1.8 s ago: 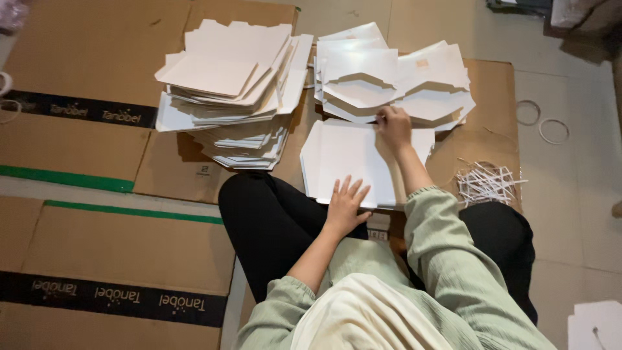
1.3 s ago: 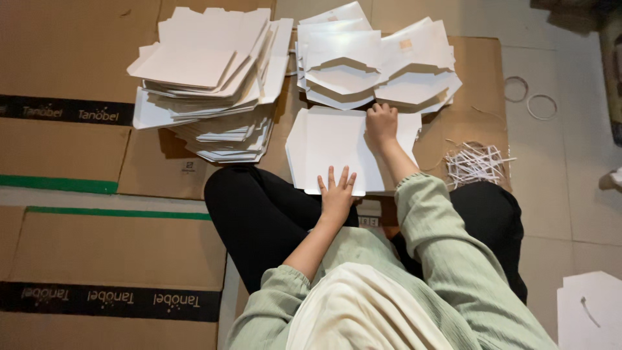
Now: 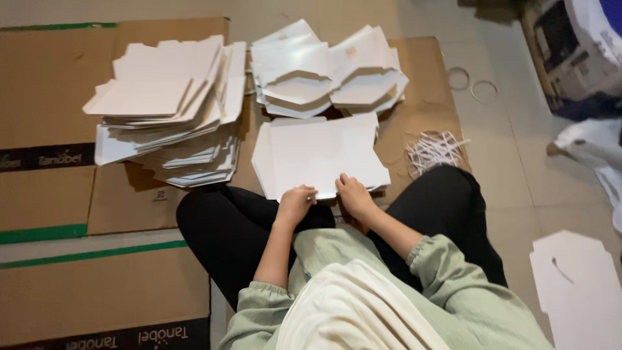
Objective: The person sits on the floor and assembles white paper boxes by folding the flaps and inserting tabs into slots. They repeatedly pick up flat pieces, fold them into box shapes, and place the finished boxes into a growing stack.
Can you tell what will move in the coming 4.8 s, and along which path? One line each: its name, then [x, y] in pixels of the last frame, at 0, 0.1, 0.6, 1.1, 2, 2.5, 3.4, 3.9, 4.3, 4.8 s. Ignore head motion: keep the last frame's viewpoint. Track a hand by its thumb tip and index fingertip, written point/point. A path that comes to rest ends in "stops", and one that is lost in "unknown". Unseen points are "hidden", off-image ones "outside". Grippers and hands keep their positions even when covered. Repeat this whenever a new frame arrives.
white paper envelope box: [321, 157] [319, 156] [319, 156] [311, 154] [300, 157] [301, 157] [321, 155] [327, 157] [324, 157] [321, 154]
left hand: [316, 202]/[318, 192] [314, 198]/[316, 194] [317, 194]/[321, 188] [308, 196]/[322, 192] [290, 183]/[280, 183] [288, 186]/[282, 184] [297, 159]/[287, 143] [318, 160]/[301, 156] [308, 196]/[306, 194] [305, 201]/[297, 183]
right hand: [344, 190]/[341, 187] [348, 186]/[343, 183] [401, 153]/[401, 145] [353, 154]/[351, 127] [326, 193]/[313, 156] [306, 190]/[307, 156] [312, 125]/[304, 124] [296, 141]/[292, 132] [294, 145]/[285, 131] [289, 155]/[282, 133]

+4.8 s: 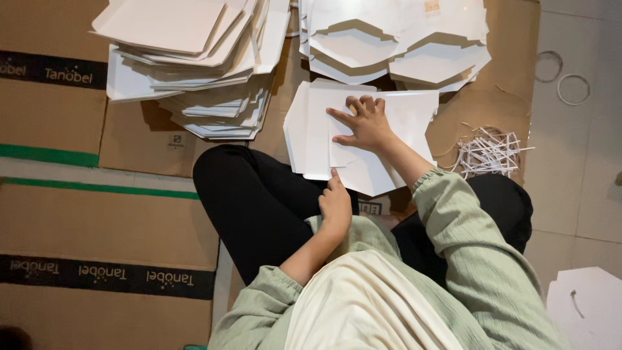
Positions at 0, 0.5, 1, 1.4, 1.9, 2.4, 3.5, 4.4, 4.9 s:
white paper envelope box: [369, 146] [372, 150] [379, 150] [413, 124] [457, 23] [453, 30] stops
white paper envelope box: hidden hidden hidden [352, 148] [364, 142] [358, 137] [365, 143] [364, 139] [360, 138]
left hand: [336, 191]/[332, 169] [337, 188]/[334, 170] [338, 187]/[333, 171] [329, 176]/[345, 161] [367, 195]/[372, 168] [362, 192]/[369, 162] [359, 196]/[368, 171] [355, 179]/[359, 177] [347, 181]/[352, 181]
right hand: [332, 139]/[330, 110] [331, 152]/[331, 113] [343, 183]/[343, 156] [430, 166]/[417, 145] [436, 74]/[429, 53] [386, 103]/[385, 105] [380, 179]/[379, 181] [446, 145]/[450, 140] [390, 164]/[378, 141]

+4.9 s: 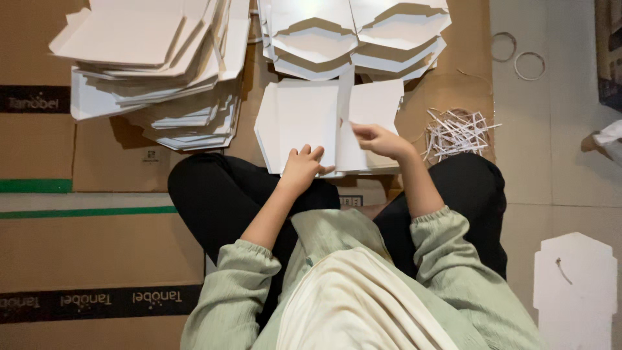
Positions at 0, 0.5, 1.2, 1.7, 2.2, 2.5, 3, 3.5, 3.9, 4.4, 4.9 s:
white paper envelope box: [326, 126] [316, 124] [311, 128] [309, 126] [308, 137] [336, 135] [344, 133] [335, 135] [337, 134] [344, 136] [354, 125]
left hand: [320, 172]/[325, 171] [304, 162]/[298, 147] [290, 159]/[286, 160] [291, 163]/[285, 162] [312, 160]/[305, 160] [304, 139]/[293, 116] [325, 125]/[315, 121] [307, 173]/[296, 156] [304, 175]/[296, 157] [312, 176]/[309, 164] [428, 336]/[498, 282]
right hand: [356, 147]/[341, 126] [341, 168]/[324, 126] [329, 168]/[320, 130] [305, 171]/[313, 127] [317, 126]/[307, 104] [328, 100]/[312, 92] [315, 100]/[309, 92] [299, 117]/[293, 97] [296, 134]/[293, 94] [311, 181]/[308, 156] [358, 172]/[340, 153]

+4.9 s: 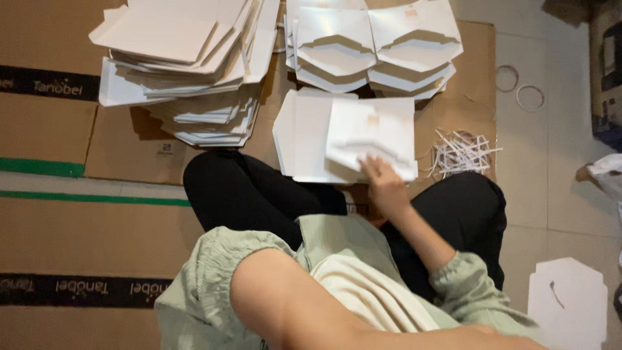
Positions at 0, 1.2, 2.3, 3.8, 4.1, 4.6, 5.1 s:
white paper envelope box: [370, 136] [339, 36] stops
white paper envelope box: [306, 136] [333, 135] [349, 139] [338, 133] [332, 132] stops
left hand: [474, 312]/[542, 263] [337, 184]/[342, 161] [344, 190]/[349, 165] [338, 177]/[340, 171] [313, 169]/[306, 157] [307, 164]/[302, 159] [317, 174]/[302, 163]
right hand: [374, 179]/[360, 160] [358, 101]/[359, 101] [370, 182]/[371, 182] [362, 168]/[355, 130] [354, 175]/[343, 137] [347, 173]/[343, 139] [323, 167]/[338, 132]

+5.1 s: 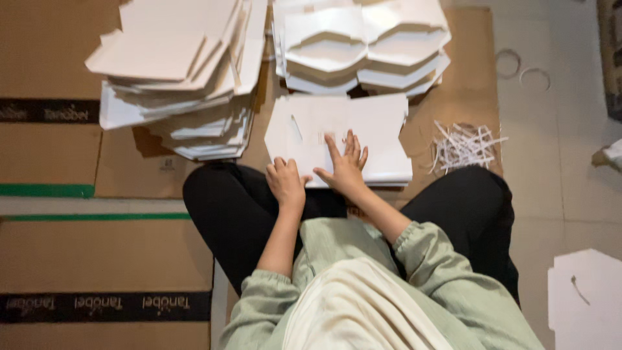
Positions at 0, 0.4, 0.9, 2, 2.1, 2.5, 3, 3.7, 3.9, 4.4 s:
white paper envelope box: [319, 139] [324, 149] [337, 139] [341, 152] [344, 152] [348, 156] [421, 4] [400, 32] stops
left hand: [309, 179]/[294, 170] [330, 161]/[315, 150] [327, 149]/[312, 130] [312, 182]/[307, 174] [312, 181]/[308, 172] [300, 174]/[304, 174] [323, 176]/[330, 172] [336, 193]/[342, 169] stops
right hand: [314, 172]/[326, 136] [327, 131]/[314, 117] [320, 87]/[319, 84] [305, 152]/[305, 115] [305, 153]/[308, 120] [340, 216]/[330, 184] [419, 62]/[409, 40] [356, 109]/[352, 107] [357, 108]/[352, 104] [363, 113]/[362, 112]

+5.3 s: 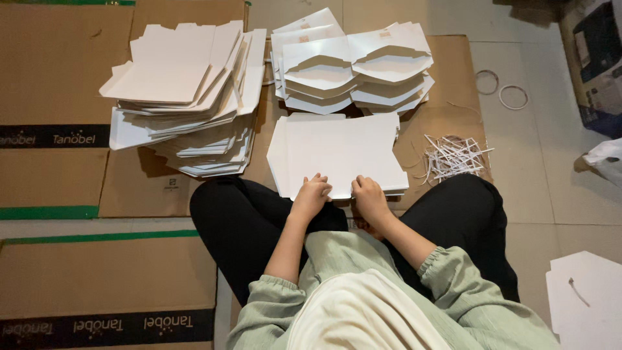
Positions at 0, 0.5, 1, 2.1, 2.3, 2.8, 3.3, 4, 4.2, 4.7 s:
white paper envelope box: [337, 156] [337, 156] [336, 155] [321, 151] [320, 151] [316, 153] [307, 163] [330, 147] [337, 165] [332, 164]
left hand: [332, 201]/[333, 189] [332, 202]/[333, 186] [328, 191]/[333, 185] [299, 180]/[294, 172] [304, 192]/[295, 181] [301, 184]/[294, 180] [323, 191]/[308, 182] [321, 166]/[306, 154] [329, 165]/[316, 165] [325, 165]/[315, 159]
right hand: [356, 192]/[357, 189] [354, 193]/[354, 188] [449, 133]/[450, 122] [345, 188]/[332, 151] [343, 189]/[331, 151] [330, 188]/[327, 153] [304, 171]/[316, 137] [314, 111]/[315, 105] [314, 129]/[310, 128] [301, 136]/[302, 134]

